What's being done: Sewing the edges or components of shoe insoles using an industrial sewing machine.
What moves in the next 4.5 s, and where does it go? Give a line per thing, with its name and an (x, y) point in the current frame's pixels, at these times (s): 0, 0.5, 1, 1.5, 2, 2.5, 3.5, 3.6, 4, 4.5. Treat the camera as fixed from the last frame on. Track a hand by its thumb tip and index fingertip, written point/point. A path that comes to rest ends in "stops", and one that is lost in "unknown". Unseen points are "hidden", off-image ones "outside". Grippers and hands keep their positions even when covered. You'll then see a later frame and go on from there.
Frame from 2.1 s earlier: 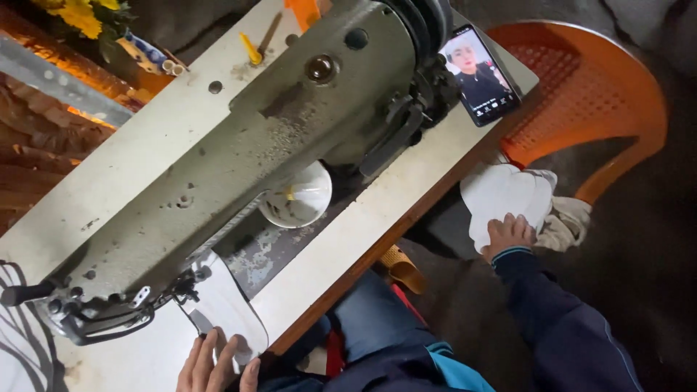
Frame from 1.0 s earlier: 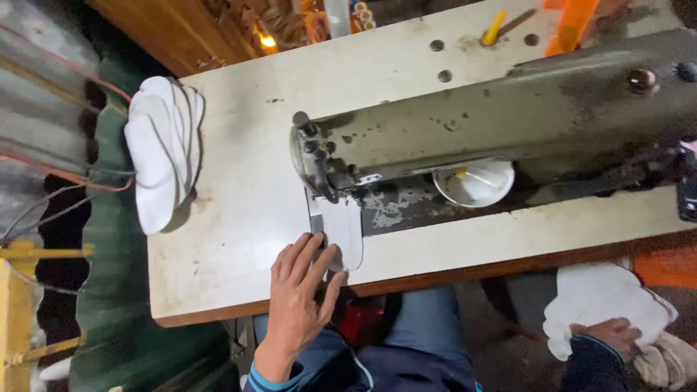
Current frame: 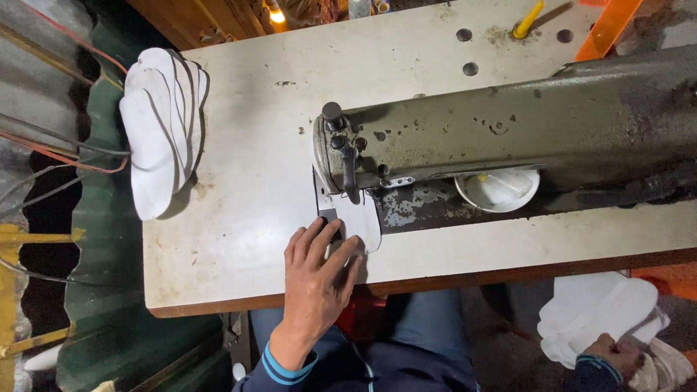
white shoe insole: (353, 207) (313, 211) (290, 216) (305, 209) (296, 205) (293, 201) (304, 171) (305, 167) (297, 143) (297, 143)
white shoe insole: hidden (537, 333) (440, 314) (396, 312) (402, 305) (395, 301) (368, 293) (367, 291) (367, 284) (367, 283)
left hand: (357, 257)/(355, 241) (355, 248)/(354, 234) (350, 242)/(349, 230) (346, 238)/(347, 226) (336, 234)/(342, 222) (343, 229)/(340, 217) (335, 219)/(333, 206) (322, 226)/(332, 211) (330, 270)/(350, 233) (326, 251)/(346, 226)

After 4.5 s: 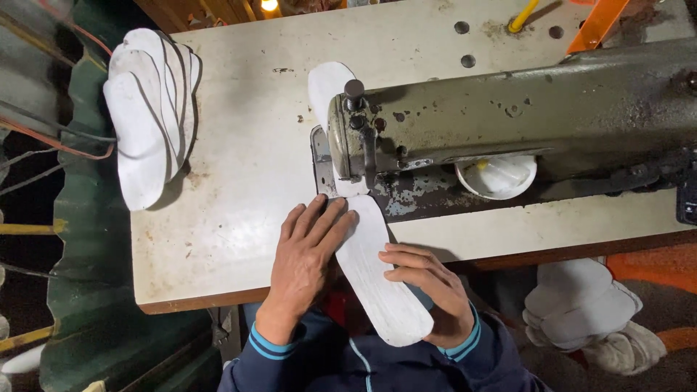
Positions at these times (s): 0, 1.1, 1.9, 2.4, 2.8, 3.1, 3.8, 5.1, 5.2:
white shoe insole: (335, 114) (335, 114) (335, 114) (335, 114) (335, 114) (353, 73) (257, 159) (142, 144) (142, 144)
white shoe insole: (376, 270) (371, 256) (365, 253) (360, 249) (362, 244) (363, 241) (359, 233) (362, 214) (364, 212)
left hand: (330, 240)/(351, 214) (330, 258)/(349, 203) (322, 229)/(339, 194) (307, 225)/(325, 201) (298, 177)/(324, 142) (314, 157)/(325, 135) (259, 215)/(229, 193) (355, 264)/(342, 225) (369, 269)/(354, 227)
right hand: (421, 336)/(385, 278) (419, 322)/(385, 266) (382, 296)/(375, 258) (389, 276)/(365, 262) (395, 275)/(370, 256) (387, 274)/(369, 253) (383, 281)/(363, 254) (370, 285)/(366, 250) (379, 283)/(367, 248)

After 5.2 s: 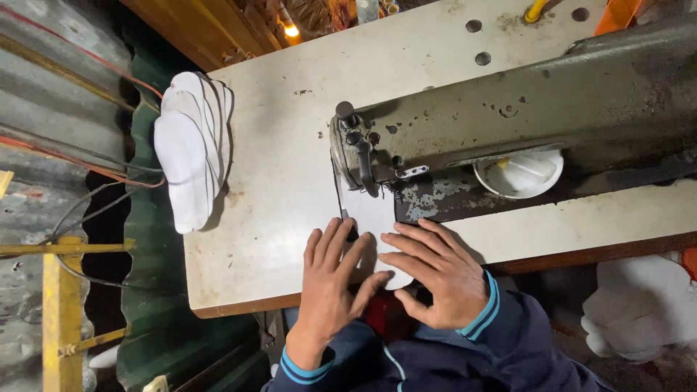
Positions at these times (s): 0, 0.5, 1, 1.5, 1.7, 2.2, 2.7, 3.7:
left hand: (385, 274)/(368, 234) (399, 278)/(369, 230) (373, 257)/(358, 216) (371, 249)/(358, 209) (381, 256)/(358, 211) (377, 258)/(364, 216) (381, 263)/(369, 221) (381, 264)/(367, 225)
right hand: (393, 288)/(380, 255) (401, 282)/(389, 250) (403, 255)/(396, 232) (395, 267)/(389, 233) (391, 266)/(388, 233) (386, 260)/(386, 226) (386, 260)/(386, 225) outside

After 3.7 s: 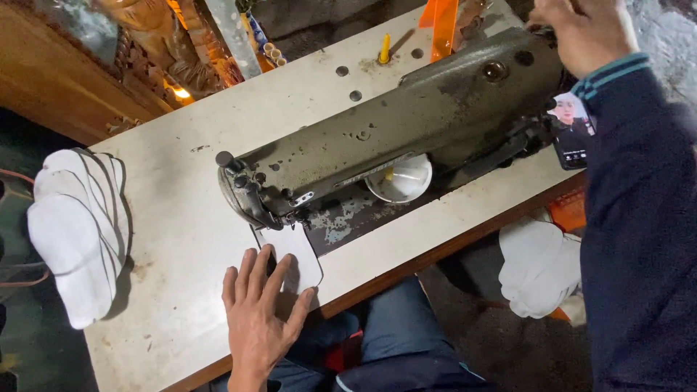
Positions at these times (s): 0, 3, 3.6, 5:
white shoe insole: (290, 248) (283, 241) (281, 238) (276, 222)
left hand: (310, 292)/(289, 258) (296, 279)/(271, 250) (291, 272)/(267, 247) (237, 235)/(254, 214)
right hand: outside/(535, 0) (368, 267)/(366, 255) (308, 266)/(306, 249) (301, 259)/(300, 235)

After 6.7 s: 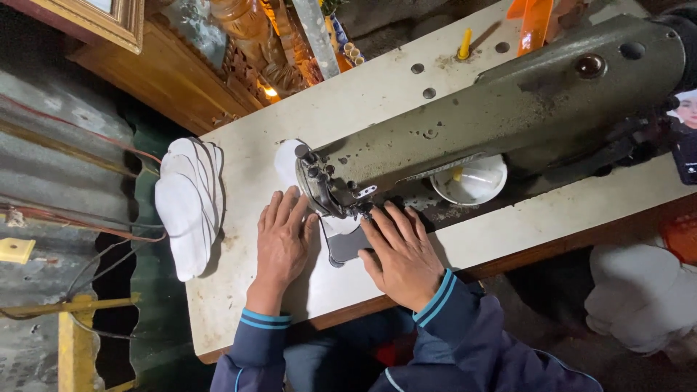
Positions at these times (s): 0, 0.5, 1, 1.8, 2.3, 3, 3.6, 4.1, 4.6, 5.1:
white shoe insole: (313, 192) (301, 206) (302, 229) (329, 254) (354, 264) (350, 259) (349, 252) (348, 245) (345, 242) (346, 239)
left hand: (316, 218)/(308, 198) (311, 243)/(304, 222) (314, 266)/(308, 245) (339, 300)/(327, 277) (376, 327)/(365, 297) (362, 323)/(350, 290) (355, 316)/(344, 285) (348, 308)/(342, 282) (342, 301)/(335, 276) (351, 295)/(341, 274)
right hand: (361, 253)/(364, 222) (363, 254)/(363, 224) (362, 253)/(363, 219) (362, 252)/(363, 222) (373, 248)/(364, 223) stops

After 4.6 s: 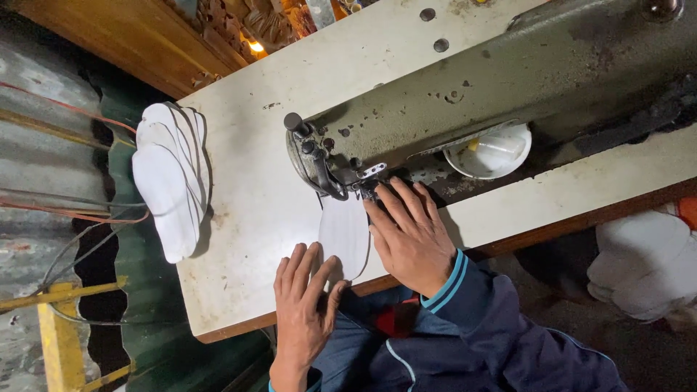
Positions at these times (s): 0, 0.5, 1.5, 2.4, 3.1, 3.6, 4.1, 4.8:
white shoe insole: (344, 221) (345, 218) (347, 213) (345, 209) (344, 205) (337, 200) (338, 193) (335, 190)
left hand: (342, 285)/(334, 259) (351, 278)/(340, 257) (359, 264)/(343, 241) (356, 250)/(338, 227) (351, 239)/(332, 215) (308, 198)/(312, 183) (315, 195)/(315, 180) (310, 191)/(305, 166)

